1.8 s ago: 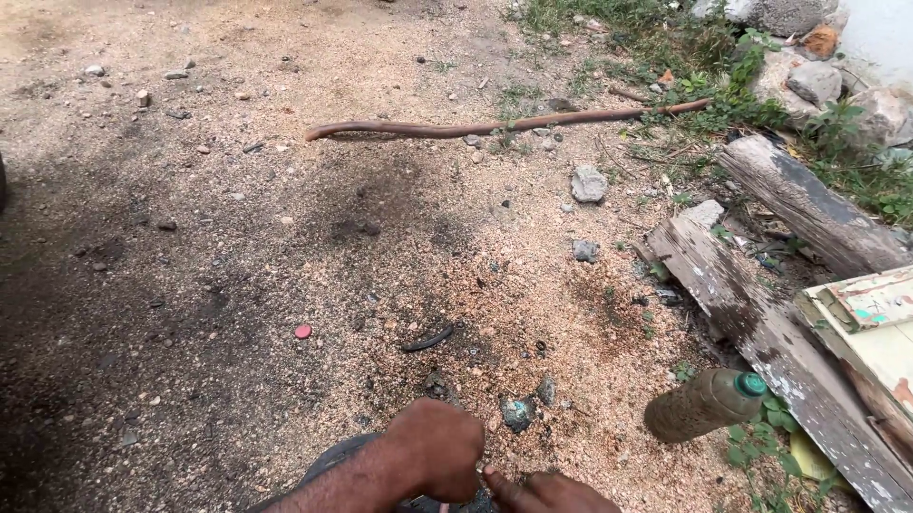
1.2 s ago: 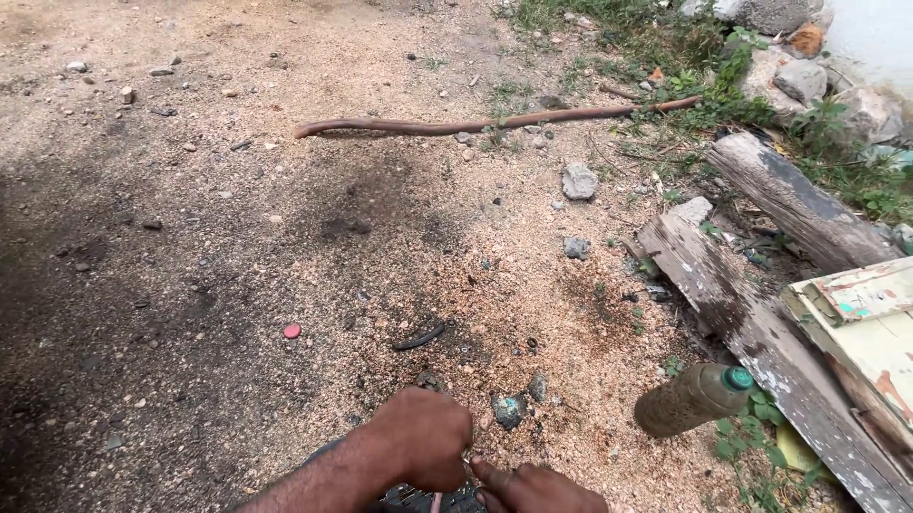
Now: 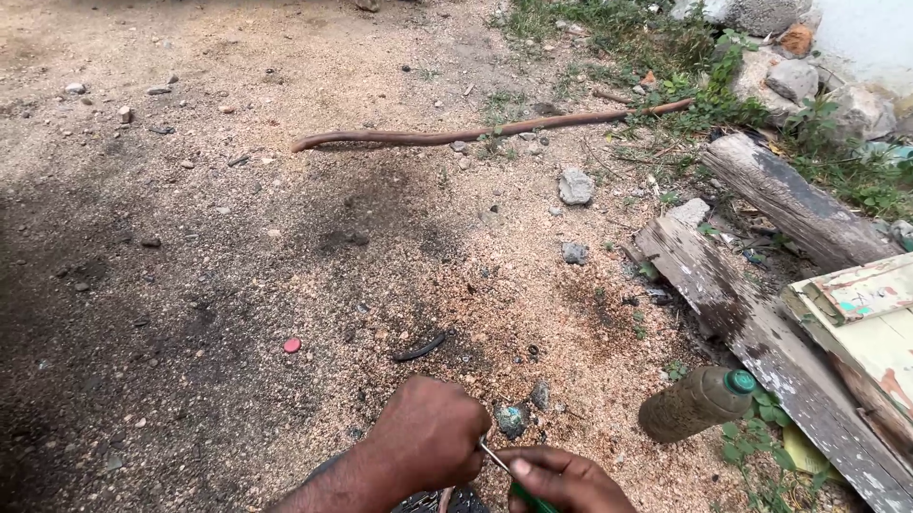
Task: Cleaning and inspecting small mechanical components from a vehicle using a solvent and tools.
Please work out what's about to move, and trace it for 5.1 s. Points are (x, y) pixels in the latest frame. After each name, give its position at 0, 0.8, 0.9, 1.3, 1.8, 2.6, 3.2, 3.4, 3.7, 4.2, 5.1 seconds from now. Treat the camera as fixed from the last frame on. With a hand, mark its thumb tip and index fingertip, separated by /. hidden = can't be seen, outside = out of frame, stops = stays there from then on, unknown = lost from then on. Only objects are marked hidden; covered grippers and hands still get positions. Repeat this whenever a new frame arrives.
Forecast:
green-handled screwdriver: (519, 487) (502, 479) (500, 478) (533, 472) (559, 452) (861, 440) outside outside outside outside (589, 443)
small metal piston with seals: (481, 442) (478, 441) (477, 441) (476, 441) (495, 442) (492, 417) hidden hidden hidden hidden (522, 435)
small metal coil spring: hidden hidden hidden hidden (516, 445) (767, 420) outside outside outside outside hidden
left hand: (466, 455)/(450, 457) (499, 446)/(464, 453) (488, 444)/(460, 458) (466, 441)/(453, 450) (516, 465)/(506, 462) (477, 431)/(533, 414) (419, 477)/(441, 462) (420, 475)/(444, 466) (432, 472)/(451, 463) (434, 472)/(449, 461) (539, 458)/(563, 358)

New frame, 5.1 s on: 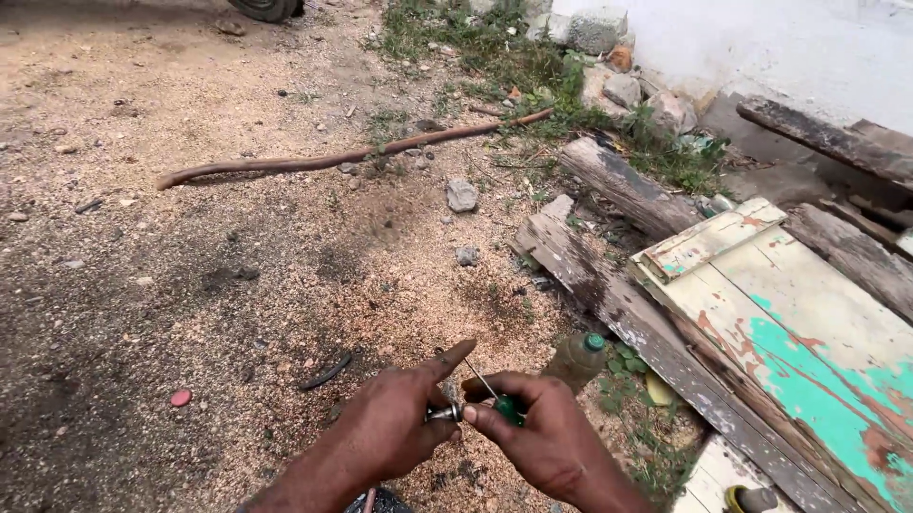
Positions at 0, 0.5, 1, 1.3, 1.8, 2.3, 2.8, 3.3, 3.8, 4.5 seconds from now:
green-handled screwdriver: (504, 406) (483, 401) (469, 397) (472, 395) (488, 379) (502, 378) (484, 392) (484, 393) (477, 404) (477, 402)
small metal piston with seals: (445, 413) (439, 413) (433, 411) (437, 399) (444, 409) (438, 390) (435, 401) stops
left hand: (462, 429)/(472, 337) (456, 430)/(456, 329) (447, 427)/(450, 329) (444, 413)/(454, 323) (454, 416)/(460, 325) (451, 398)/(451, 301) (441, 407)/(464, 315) (441, 404)/(461, 312) (436, 409)/(457, 315) (430, 404)/(447, 311)
right hand: (471, 417)/(464, 399) (455, 426)/(447, 411) (451, 417)/(442, 411) (451, 407)/(448, 399) (477, 383)/(493, 373) (466, 399)/(464, 382) (452, 418)/(457, 405) (453, 418)/(451, 400) (451, 421)/(457, 411) (453, 413)/(455, 407)

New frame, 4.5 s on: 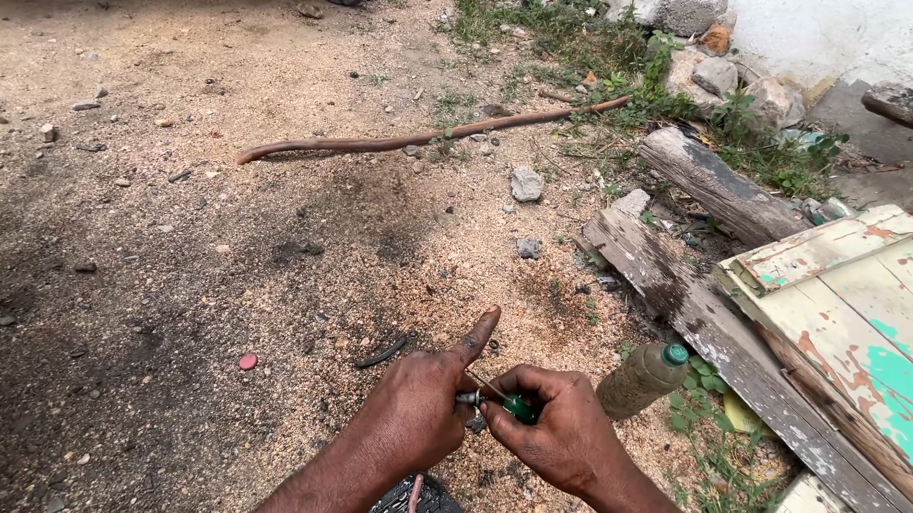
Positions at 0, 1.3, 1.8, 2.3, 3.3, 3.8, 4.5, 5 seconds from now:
green-handled screwdriver: (515, 406) (514, 397) (515, 393) (518, 393) (526, 388) (520, 397) (512, 403) (514, 406)
left hand: (466, 402)/(492, 308) (466, 400)/(488, 308) (466, 398)/(489, 307) (459, 407)/(499, 315) (485, 400)/(482, 292) (472, 404)/(490, 301) (458, 414)/(494, 315) (470, 417)/(492, 314)
right hand: (488, 415)/(491, 409) (486, 401)/(485, 399) (485, 399)/(485, 400) (491, 401)/(490, 402) (485, 407)/(486, 393) (483, 413)/(480, 395) (479, 428)/(488, 418) (473, 429)/(482, 393)

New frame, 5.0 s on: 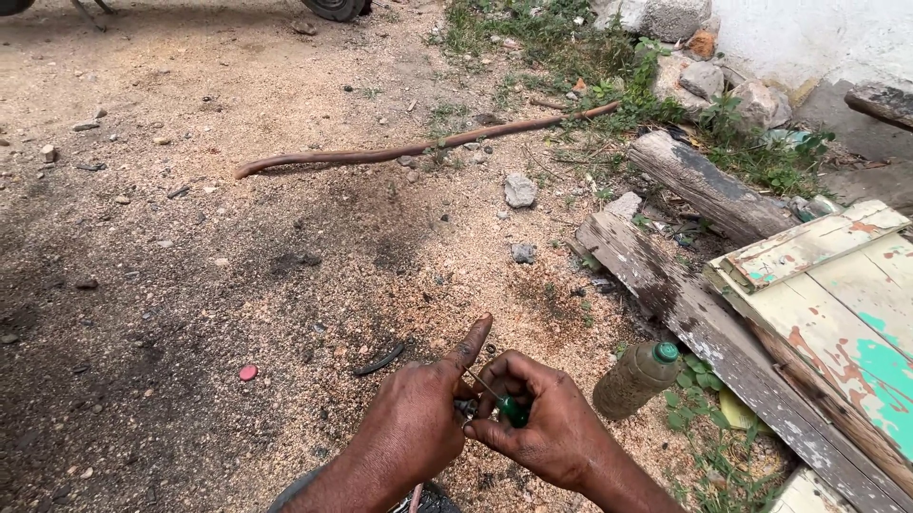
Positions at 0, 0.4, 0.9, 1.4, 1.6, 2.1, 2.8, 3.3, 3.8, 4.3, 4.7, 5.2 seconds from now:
green-handled screwdriver: (508, 408) (506, 406) (506, 405) (508, 399) (508, 399) (504, 400) (509, 396) (508, 396) (514, 389) stops
left hand: (465, 421)/(484, 318) (466, 420)/(482, 318) (463, 420)/(481, 320) (446, 412)/(478, 318) stops
right hand: (468, 432)/(477, 397) (467, 431)/(476, 410) (467, 430)/(473, 407) (474, 419)/(475, 406) (477, 420)/(477, 409) (479, 418)/(474, 410) (478, 413)/(473, 401) (485, 411)/(474, 400) (484, 410)/(479, 395) (482, 416)/(484, 395) (487, 420)/(491, 396) (480, 412)/(495, 395)

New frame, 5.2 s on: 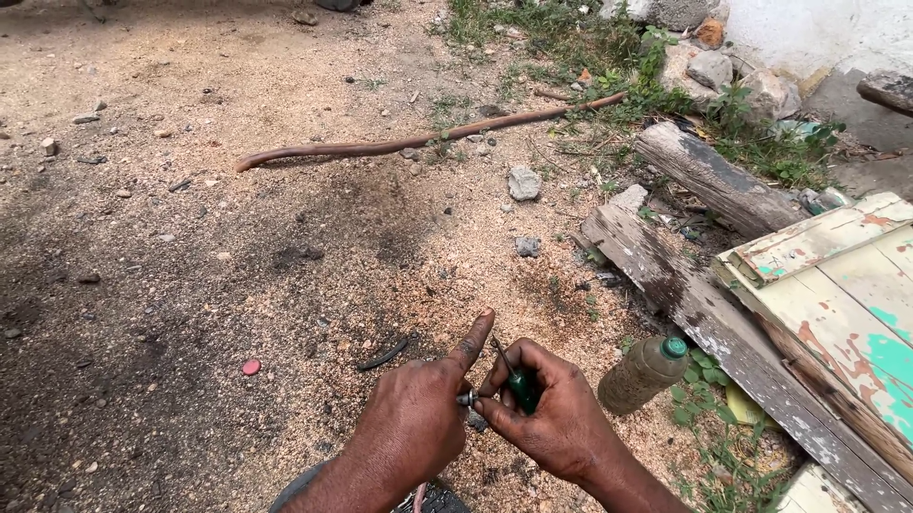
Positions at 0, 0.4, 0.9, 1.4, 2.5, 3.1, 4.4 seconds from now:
small metal piston with seals: (468, 399) (467, 401) (466, 404) (464, 404) (461, 404) (465, 403) (490, 380)
left hand: (451, 410)/(484, 319) (453, 410)/(487, 320) (447, 409)/(490, 322) (445, 408)/(489, 320) (445, 413)/(486, 318) (453, 413)/(490, 325) (509, 399)/(496, 369)
right hand: (481, 409)/(496, 392) (480, 409)/(492, 394) (476, 413)/(497, 398) (476, 411)/(497, 400) (476, 415)/(498, 405) (475, 418)/(497, 410) (504, 357)/(483, 356)

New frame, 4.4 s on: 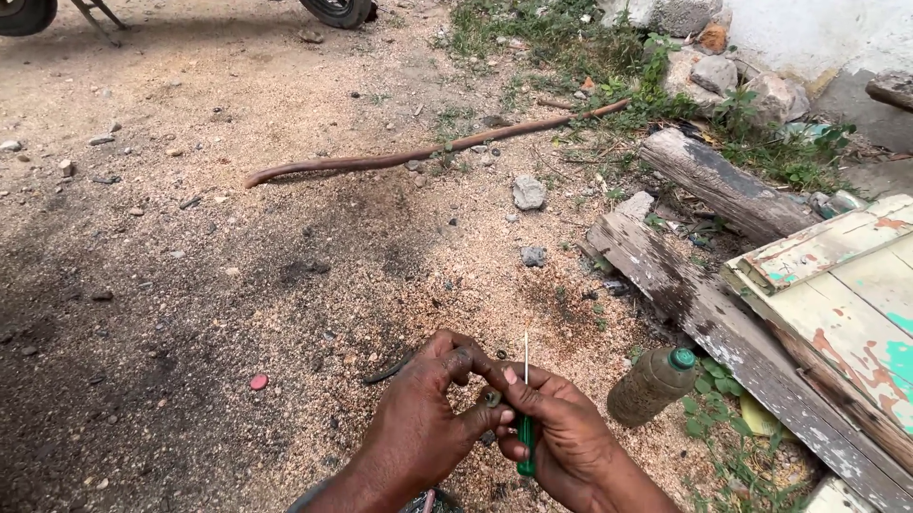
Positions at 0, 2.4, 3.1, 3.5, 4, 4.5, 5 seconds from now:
green-handled screwdriver: (525, 422) (784, 294) (579, 376) stops
small metal piston with seals: (494, 400) (766, 256) (528, 357) (522, 364) stops
left hand: (513, 421)/(499, 390) (393, 355)/(401, 329) (485, 380)/(494, 347) (487, 384)/(502, 358) (494, 379)/(507, 356) (498, 378)/(508, 359) (494, 379)/(503, 364)
right hand: (508, 376)/(487, 375) (788, 248)/(774, 236) (545, 361)/(540, 333) (539, 364)/(532, 337) (530, 367)/(527, 337) stops

